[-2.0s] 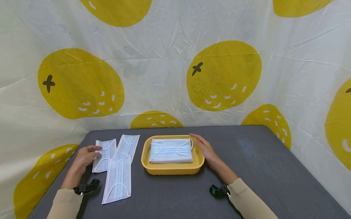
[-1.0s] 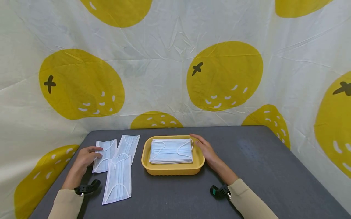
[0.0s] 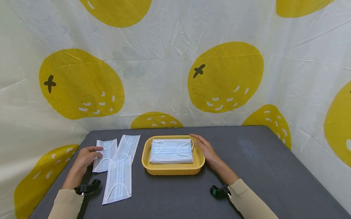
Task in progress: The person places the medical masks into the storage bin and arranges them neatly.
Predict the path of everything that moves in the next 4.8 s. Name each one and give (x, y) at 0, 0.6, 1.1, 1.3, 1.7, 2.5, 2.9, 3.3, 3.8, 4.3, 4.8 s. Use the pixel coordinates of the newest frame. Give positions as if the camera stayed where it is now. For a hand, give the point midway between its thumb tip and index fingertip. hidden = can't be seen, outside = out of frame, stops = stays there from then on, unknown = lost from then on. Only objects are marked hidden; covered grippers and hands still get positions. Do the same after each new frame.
light blue medical mask: (105, 156) (104, 152) (104, 150) (102, 148) (100, 143) (103, 136) (106, 135) (109, 134) (117, 135) (123, 136) (124, 135)
left hand: (104, 153) (101, 150) (101, 148) (100, 146) (98, 140) (101, 132) (103, 131) (106, 130) (114, 130) (121, 131) (121, 131)

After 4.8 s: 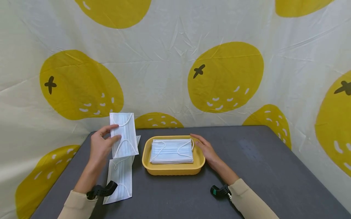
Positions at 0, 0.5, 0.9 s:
light blue medical mask: (124, 135) (129, 134) (135, 131)
left hand: (121, 130) (126, 130) (134, 127)

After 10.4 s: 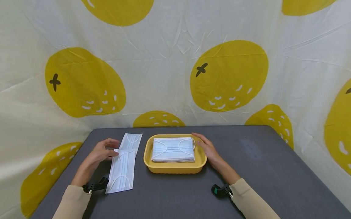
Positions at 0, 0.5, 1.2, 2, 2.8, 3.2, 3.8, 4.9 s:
light blue medical mask: (122, 170) (123, 164) (120, 161) (121, 157) (123, 156) (123, 157) (123, 156) (123, 154)

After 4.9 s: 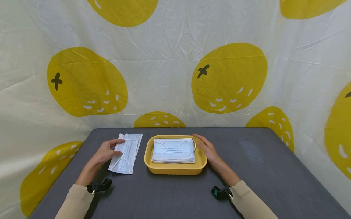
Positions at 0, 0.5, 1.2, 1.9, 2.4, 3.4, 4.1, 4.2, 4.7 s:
light blue medical mask: (123, 154) (123, 151) (124, 147) (127, 147) (130, 146) (136, 145) (140, 142) (141, 142) (153, 134)
left hand: (126, 149) (125, 144) (126, 140) (128, 139) (132, 139) (138, 138) (144, 135) (145, 134) (157, 126)

